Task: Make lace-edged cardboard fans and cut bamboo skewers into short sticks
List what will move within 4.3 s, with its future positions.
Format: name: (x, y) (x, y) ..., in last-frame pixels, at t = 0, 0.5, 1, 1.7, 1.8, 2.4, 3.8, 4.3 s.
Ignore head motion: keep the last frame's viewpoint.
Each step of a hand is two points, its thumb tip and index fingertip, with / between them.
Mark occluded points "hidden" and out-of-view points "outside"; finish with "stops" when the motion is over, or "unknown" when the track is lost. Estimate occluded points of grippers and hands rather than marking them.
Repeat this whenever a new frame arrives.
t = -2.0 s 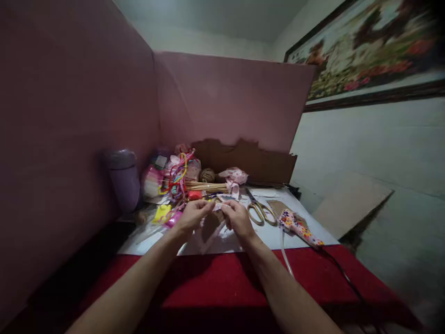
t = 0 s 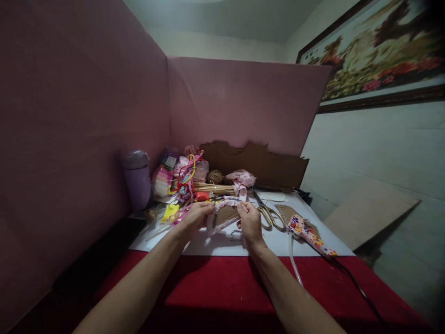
brown cardboard semicircle fan with pink fabric edge: (227, 215) (228, 211) (229, 211) (232, 203) (232, 203) (228, 213) (231, 217) (235, 227)
floral hot glue gun: (305, 232) (305, 232) (305, 232) (305, 232) (305, 232) (305, 232) (323, 227) (277, 221)
left hand: (220, 204)/(219, 210) (221, 211)/(220, 210) (220, 205)/(220, 208) (222, 205)/(223, 204) (222, 205)/(223, 205) (222, 207)/(224, 207) (221, 209)/(225, 205) (224, 212)/(227, 215)

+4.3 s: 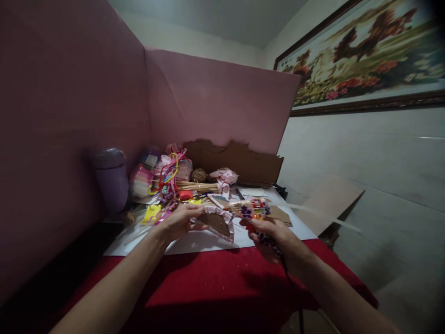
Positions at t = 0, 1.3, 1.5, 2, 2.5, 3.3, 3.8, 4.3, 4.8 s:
floral hot glue gun: (254, 214) (234, 215) (234, 215) (234, 215) (234, 216) (235, 215) (255, 213) (290, 208) (277, 214)
left hand: (207, 210)/(210, 212) (212, 212)/(218, 219) (212, 211)/(219, 219) (211, 212)/(218, 219) (212, 212)/(218, 219) (211, 211)/(216, 215) (211, 213)/(214, 216) (210, 210)/(211, 212) (207, 208)/(210, 211)
right hand: (252, 218)/(252, 228) (229, 220)/(234, 230) (228, 221)/(233, 230) (229, 219)/(233, 230) (229, 220)/(232, 233) (230, 221)/(233, 232) (248, 216)/(251, 231) (287, 210)/(288, 212) (278, 216)/(279, 214)

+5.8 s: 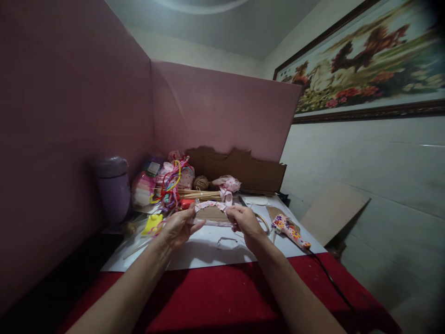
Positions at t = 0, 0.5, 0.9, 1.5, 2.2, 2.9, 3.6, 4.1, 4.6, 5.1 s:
brown cardboard semicircle fan with pink fabric edge: (211, 214) (216, 218) (217, 221) (219, 227) (221, 223) (224, 222) (210, 233) (215, 236) stops
left hand: (196, 209)/(196, 208) (200, 209)/(204, 211) (205, 209)/(209, 212) (212, 214)/(215, 219) (190, 207)/(188, 212) (191, 206)/(188, 215) (206, 210)/(201, 213) (214, 220)/(206, 225) (212, 215)/(208, 221) (232, 281)/(224, 300)
right hand: (227, 212)/(229, 219) (232, 210)/(230, 220) (223, 213)/(223, 222) (225, 211)/(220, 223) (232, 208)/(228, 221) (235, 207)/(232, 223) (221, 215)/(218, 217) (233, 209)/(225, 216) (249, 205)/(241, 208) unknown

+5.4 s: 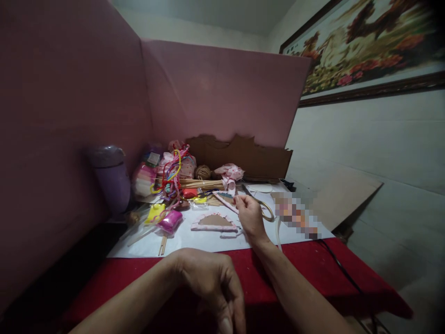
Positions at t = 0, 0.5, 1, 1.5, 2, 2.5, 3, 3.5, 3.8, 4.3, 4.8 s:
brown cardboard semicircle fan with pink fabric edge: (214, 222) (214, 222) (214, 222) (212, 222) (210, 206) (222, 210) (222, 211) (214, 217) (213, 222) (211, 228) (212, 235)
left hand: outside (236, 240)/(234, 244) (201, 200)/(198, 199) (208, 212)/(209, 214) (203, 202)/(199, 206) (210, 201)/(211, 203) (213, 201)/(210, 209) (204, 195)/(208, 201) (213, 201)/(212, 207) (210, 198)/(213, 204) (208, 196)/(209, 207)
right hand: (237, 195)/(234, 203) (236, 196)/(233, 208) (228, 202)/(231, 215) (219, 225)/(216, 229) (236, 199)/(231, 204) (224, 202)/(225, 208) (223, 203)/(223, 207) (216, 210)/(216, 212) (215, 214)/(211, 211) (211, 221)/(209, 221) (214, 226)/(213, 229)

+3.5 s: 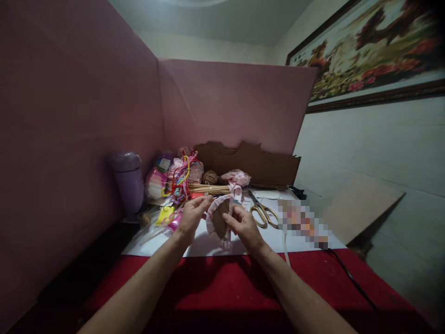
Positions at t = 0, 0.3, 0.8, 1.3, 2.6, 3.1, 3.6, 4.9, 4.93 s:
brown cardboard semicircle fan with pink fabric edge: (220, 219) (219, 224) (216, 230) (217, 236) (226, 211) (223, 213) (228, 210) (239, 202) (237, 204)
left hand: (211, 199)/(214, 205) (219, 205)/(218, 211) (217, 202)/(220, 208) (215, 200)/(216, 211) (222, 210)/(222, 211) (220, 214)/(219, 218) (213, 198)/(209, 208) (208, 203)/(206, 209) (206, 202)/(204, 208)
right hand: (222, 214)/(222, 216) (221, 217)/(218, 215) (218, 224)/(215, 225) (220, 229)/(219, 232) (236, 202)/(232, 210) (235, 206)/(231, 205) (239, 203)/(239, 206) (244, 202)/(246, 202) (241, 203)/(243, 203)

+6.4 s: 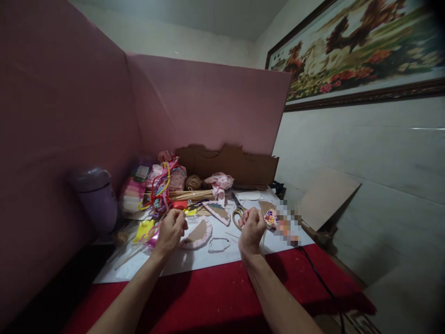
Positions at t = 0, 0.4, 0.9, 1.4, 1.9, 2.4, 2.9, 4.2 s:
brown cardboard semicircle fan with pink fabric edge: (197, 233) (197, 233) (200, 233) (202, 232) (187, 203) (183, 201) stops
pink-edged cardboard fan with dark patch: (218, 212) (218, 212) (218, 212) (216, 209) (229, 213) (216, 220) (201, 236) (201, 237)
left hand: (187, 214)/(185, 220) (188, 215)/(185, 228) (204, 238)/(199, 219) (200, 236)/(198, 216) (187, 208)/(185, 194) (206, 218)/(209, 207) (200, 219)/(203, 210) (200, 220)/(202, 212)
right hand: (251, 207)/(250, 216) (251, 204)/(247, 215) (224, 203)/(226, 205) (214, 212)/(225, 205) (232, 222)/(237, 204) (218, 232)/(227, 208) (207, 202)/(201, 211) (205, 213)/(201, 220)

